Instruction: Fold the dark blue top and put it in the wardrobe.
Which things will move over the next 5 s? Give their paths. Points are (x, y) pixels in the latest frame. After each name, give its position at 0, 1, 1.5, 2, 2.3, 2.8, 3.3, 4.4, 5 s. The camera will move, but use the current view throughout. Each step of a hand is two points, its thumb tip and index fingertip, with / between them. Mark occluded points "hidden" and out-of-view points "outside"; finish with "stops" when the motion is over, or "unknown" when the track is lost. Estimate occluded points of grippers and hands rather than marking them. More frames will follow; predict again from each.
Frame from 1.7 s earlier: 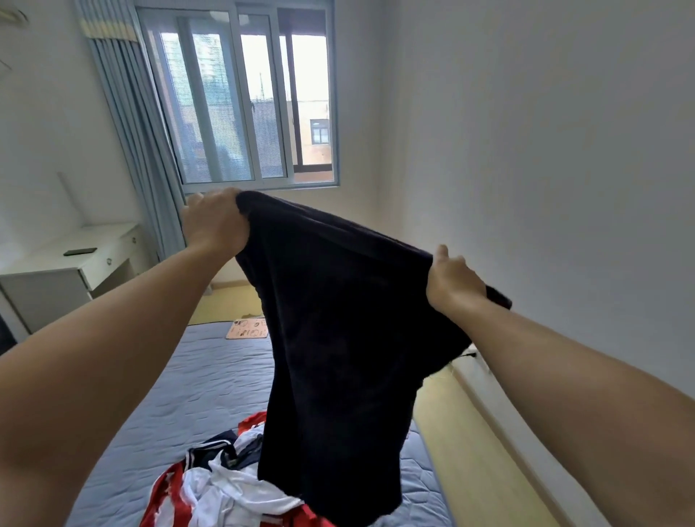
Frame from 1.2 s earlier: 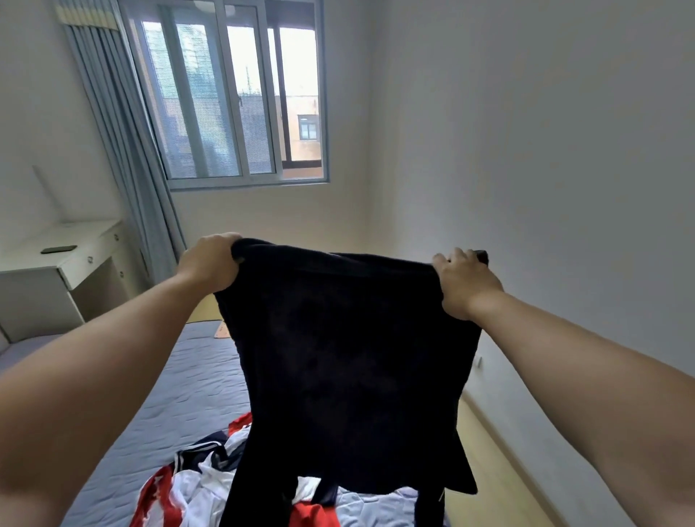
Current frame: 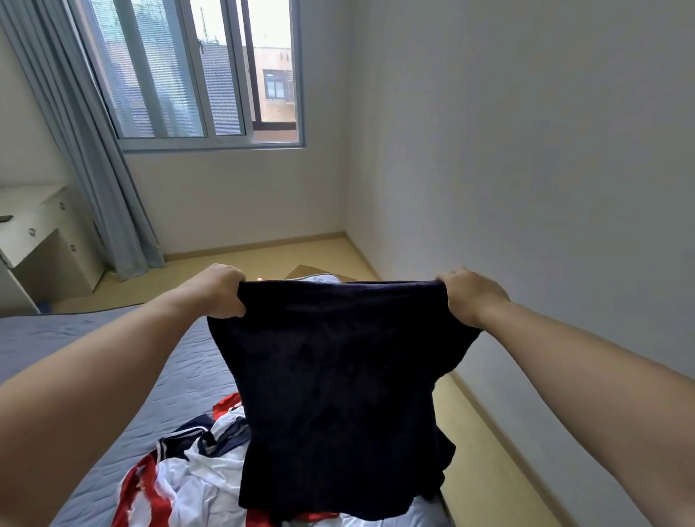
dark blue velvet top: (342, 391) (340, 391) (348, 402) (335, 426) (325, 489) (324, 386) (302, 213) (319, 417) (329, 461)
left hand: (241, 310)/(233, 301) (213, 285)/(201, 286) (223, 318)/(210, 323) (219, 412)/(205, 390) (196, 475)/(190, 451) (233, 304)/(234, 303) (184, 187)/(181, 190) (239, 500)/(268, 484) outside
right hand: (455, 288)/(443, 288) (464, 323)/(488, 314) (470, 308)/(499, 309) (452, 374)/(458, 360) (457, 452)/(471, 436) (398, 294)/(394, 295) (391, 187)/(395, 184) (410, 437)/(408, 440) outside

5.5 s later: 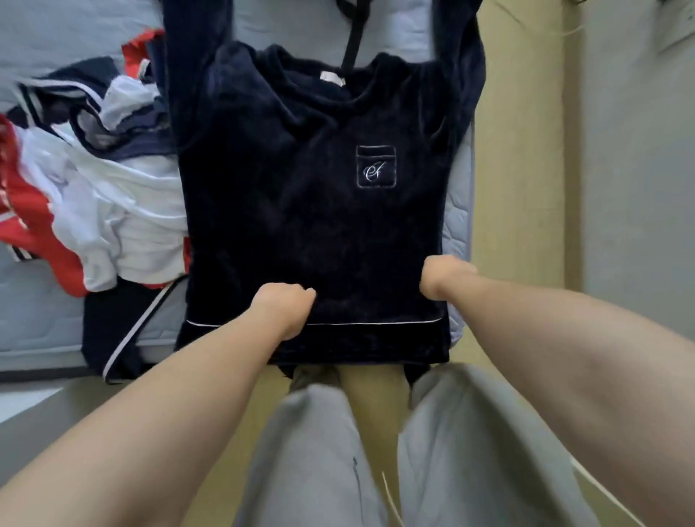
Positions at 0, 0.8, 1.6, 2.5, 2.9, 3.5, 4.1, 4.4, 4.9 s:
dark blue velvet top: (317, 201) (400, 192) (390, 150) (325, 209) (312, 211) (314, 212) (316, 195) (316, 212) (303, 210)
left hand: (288, 311)/(301, 301) (459, 13)/(445, 30) outside (258, 263)/(253, 298) (240, 274)/(233, 277) (217, 257)/(200, 279) (277, 229)/(273, 240) (226, 250)/(200, 268) (179, 239)/(176, 254)
right hand: (433, 284)/(430, 282) (470, 13)/(472, 28) outside (342, 279)/(292, 284) (339, 254)/(317, 242) (362, 216)/(344, 197) (346, 147)/(330, 131) (289, 180)/(277, 171) (262, 165)/(270, 165)

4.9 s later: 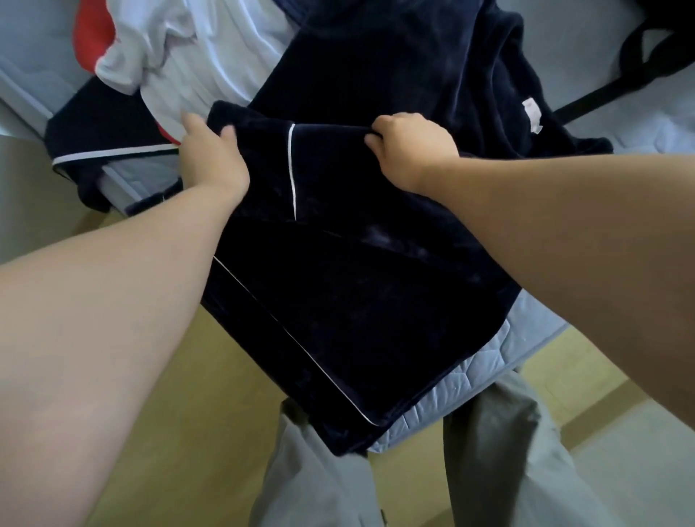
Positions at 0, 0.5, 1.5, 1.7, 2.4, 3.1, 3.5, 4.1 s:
dark blue velvet top: (364, 212) (359, 218) (415, 182) (428, 178) (390, 217) (395, 236) (382, 225) (372, 218)
left hand: (218, 119)/(203, 129) (230, 172)/(223, 184) (410, 46)/(421, 22) (402, 64)/(418, 25) (375, 124)/(368, 107) (414, 172)/(395, 175) (392, 197)/(379, 199) (421, 249)/(385, 256)
right hand: (370, 131)/(378, 137) (345, 144)/(363, 141) outside outside (433, 194)/(460, 194) (455, 173)/(457, 162) (433, 323)/(450, 298) (404, 317)/(387, 283)

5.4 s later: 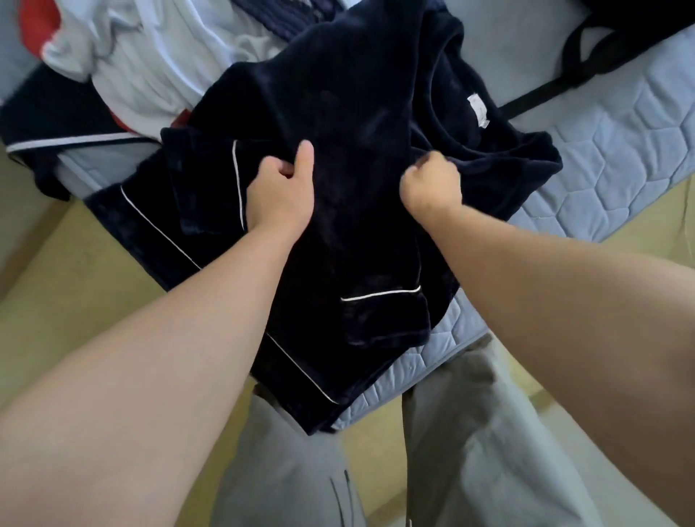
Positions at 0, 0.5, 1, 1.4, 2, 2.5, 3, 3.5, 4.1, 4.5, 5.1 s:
dark blue velvet top: (342, 206) (339, 201) (335, 194) (351, 211) (355, 187) (354, 185) (358, 191) (380, 195) (337, 214) (340, 214) (344, 209)

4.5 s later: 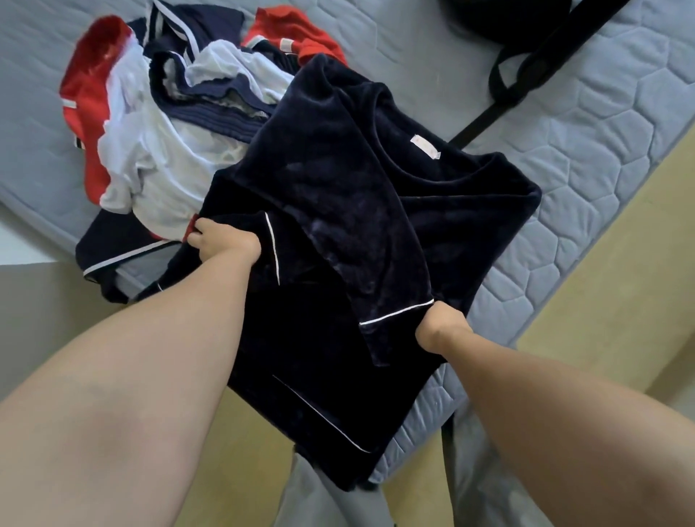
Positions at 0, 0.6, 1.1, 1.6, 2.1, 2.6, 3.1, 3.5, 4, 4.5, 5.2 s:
dark blue velvet top: (337, 266) (339, 258) (358, 257) (350, 263) (263, 371) (282, 340) (274, 336) (278, 332) (295, 354) (291, 366) (442, 522)
left hand: (239, 243)/(208, 227) (230, 214)/(203, 191) (320, 72)/(303, 42) (295, 66)/(293, 62) (162, 282)/(150, 269) (165, 313)/(177, 311) (206, 250)/(206, 258) (201, 237)/(199, 203) (211, 287)/(245, 254) (135, 377)/(130, 360) outside
right hand: (429, 328)/(426, 322) (436, 328)/(432, 329) (532, 183)/(562, 187) (529, 222)/(539, 206) (375, 449)/(387, 435) (328, 455)/(323, 434) (332, 369)/(340, 346) (356, 362)/(372, 323) (374, 385)/(384, 358) (440, 343)/(428, 312) (643, 350)/(603, 295)

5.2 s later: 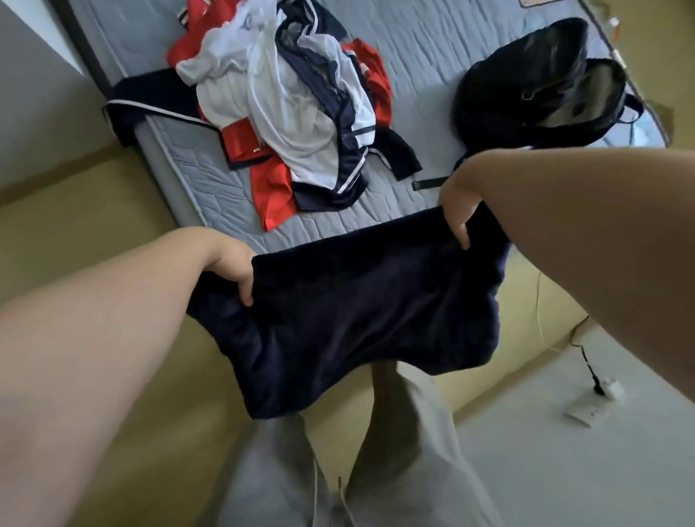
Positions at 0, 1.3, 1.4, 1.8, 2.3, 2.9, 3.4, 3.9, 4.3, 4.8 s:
dark blue velvet top: (353, 304) (361, 292) (363, 297) (362, 291) (359, 293) (370, 288) (396, 254) (377, 257) (344, 274) (336, 294)
left hand: (245, 306)/(257, 297) (309, 355)/(298, 323) (312, 365)/(303, 331) (336, 304)/(316, 297) (366, 297)/(365, 266) (371, 304)/(366, 289) (377, 271)/(380, 266) (374, 260)/(378, 258) (338, 311)/(337, 309) (282, 298)/(305, 304)
right hand: (467, 241)/(463, 228) (455, 290)/(436, 269) (452, 303)/(431, 283) (417, 270)/(416, 259) (407, 278)/(387, 249) (435, 250)/(432, 258) (442, 224)/(442, 213) (400, 249)/(409, 240) (338, 295)/(347, 285) (300, 338)/(306, 329)

